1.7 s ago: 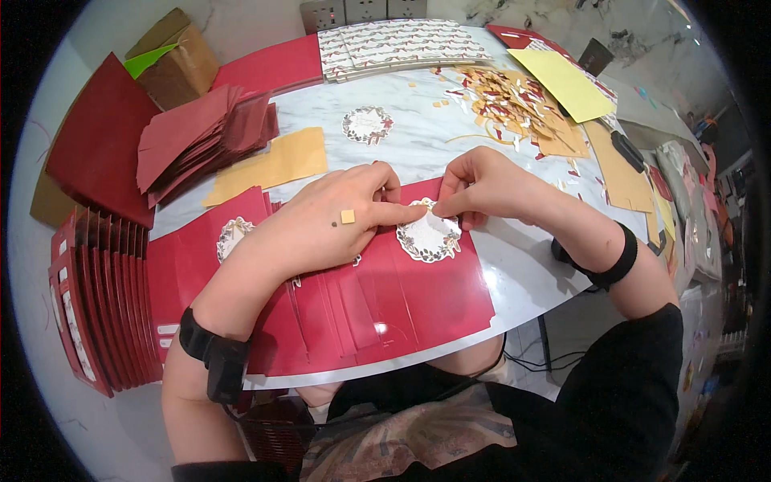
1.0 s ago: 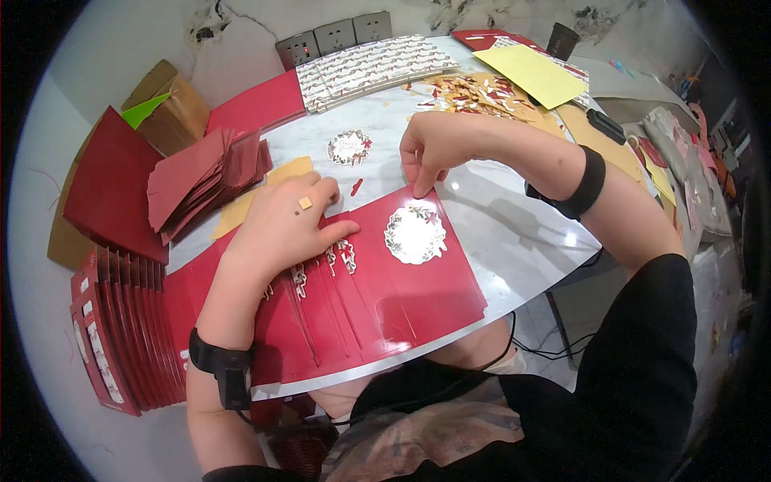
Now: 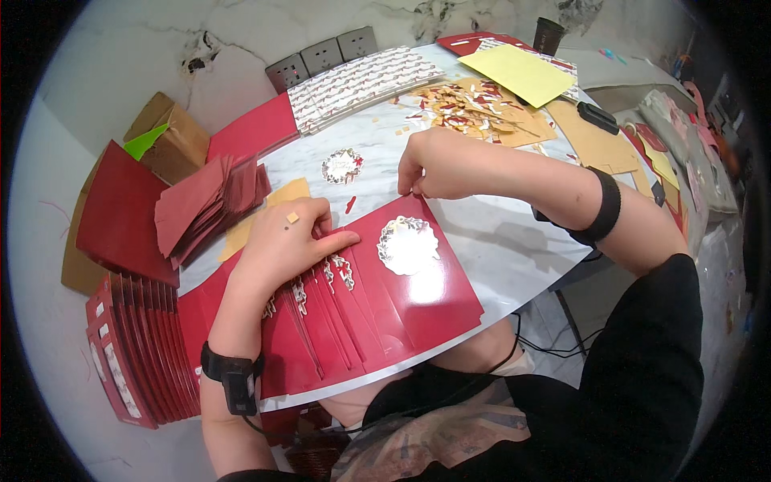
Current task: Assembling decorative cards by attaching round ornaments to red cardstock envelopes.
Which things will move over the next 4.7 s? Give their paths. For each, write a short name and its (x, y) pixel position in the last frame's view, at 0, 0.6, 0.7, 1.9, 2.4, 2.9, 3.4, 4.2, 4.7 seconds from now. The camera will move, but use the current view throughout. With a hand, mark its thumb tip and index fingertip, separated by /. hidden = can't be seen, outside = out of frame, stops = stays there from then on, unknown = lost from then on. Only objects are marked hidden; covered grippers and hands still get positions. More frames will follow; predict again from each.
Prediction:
small square adhesive pad: (293, 218) (278, 214) (271, 212) hidden hidden hidden hidden (392, 236) (392, 236)
left hand: (355, 239)/(318, 236) (344, 234)/(308, 234) (341, 234)/(303, 234) (318, 224)/(321, 209) (372, 258)/(361, 221) (375, 258)/(357, 226) stops
right hand: (420, 189)/(407, 191) (411, 213)/(411, 210) (412, 214)/(414, 214) (319, 229)/(311, 222) (414, 244)/(418, 231) (422, 247)/(421, 236) (417, 246)/(415, 235) (430, 112)/(429, 104) (358, 179)/(350, 146)

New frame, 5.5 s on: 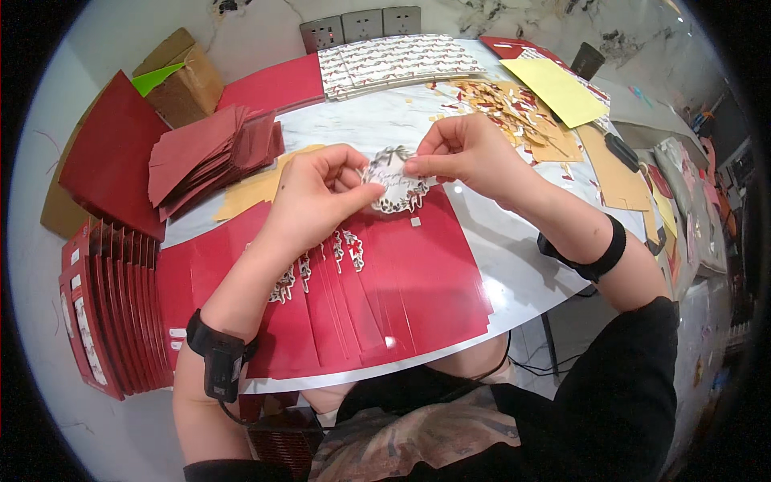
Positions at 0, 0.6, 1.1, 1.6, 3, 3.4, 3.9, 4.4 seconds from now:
round white floral wreath ornament: (396, 181) (426, 247) (428, 238) (426, 237) stops
left hand: (373, 181)/(365, 171) (385, 206)/(388, 195) (378, 224)/(416, 206) (368, 229)/(415, 221) (364, 216)/(353, 203) (366, 217)/(353, 206) (385, 240)/(385, 215) (391, 242)/(391, 199)
right hand: (408, 166)/(421, 164) (439, 230)/(445, 228) (443, 222)/(454, 223) (439, 223)/(450, 222) (439, 189)/(433, 178) (434, 212)/(438, 189) (435, 245)/(434, 228) (469, 204)/(451, 183)

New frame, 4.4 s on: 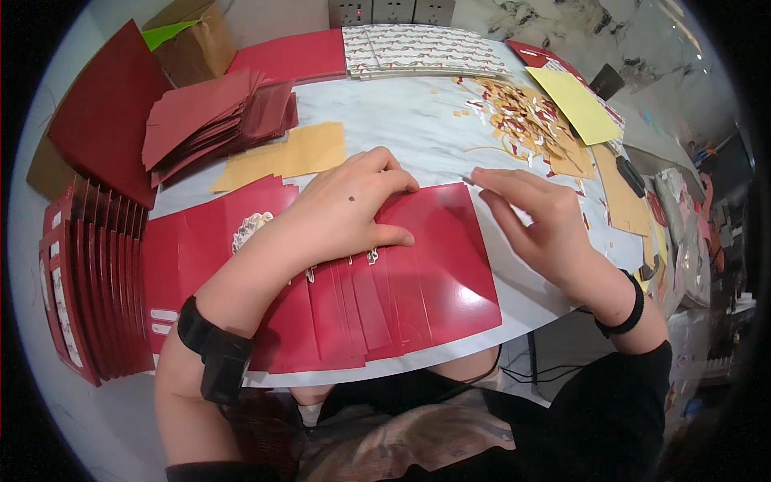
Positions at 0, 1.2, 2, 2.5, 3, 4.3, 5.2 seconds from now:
round white floral wreath ornament: (447, 229) (447, 229) (447, 229) (447, 229) (447, 229) (455, 228) (459, 213)
glossy red cardstock envelope: (443, 265) (443, 265) (443, 265) (443, 265) (443, 265) (449, 263) (447, 248)
left hand: (403, 234)/(408, 189) (401, 224)/(411, 187) (399, 224)/(410, 186) (396, 226)/(408, 187) (393, 226)/(396, 184) (388, 199)/(380, 182) (400, 222)/(384, 218)
right hand: (492, 206)/(477, 182) (465, 250)/(450, 224) (463, 260)/(449, 232) (476, 245)/(456, 216) unknown

